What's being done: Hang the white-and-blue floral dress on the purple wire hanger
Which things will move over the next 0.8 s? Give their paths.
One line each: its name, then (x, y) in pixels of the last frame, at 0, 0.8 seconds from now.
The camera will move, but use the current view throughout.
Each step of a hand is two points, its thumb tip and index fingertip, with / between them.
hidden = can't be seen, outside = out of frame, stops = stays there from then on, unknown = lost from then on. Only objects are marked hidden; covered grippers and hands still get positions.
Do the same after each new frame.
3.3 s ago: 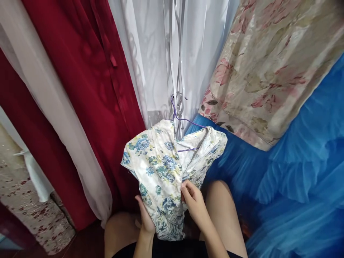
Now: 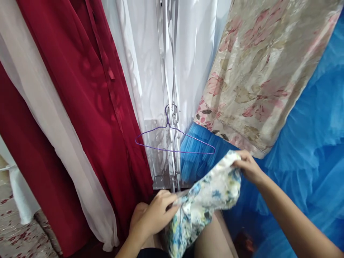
white-and-blue floral dress: (200, 201) (171, 179)
left hand: (181, 207)/(178, 214) (128, 150)/(130, 150)
right hand: (228, 163)/(230, 165) (191, 139)/(185, 136)

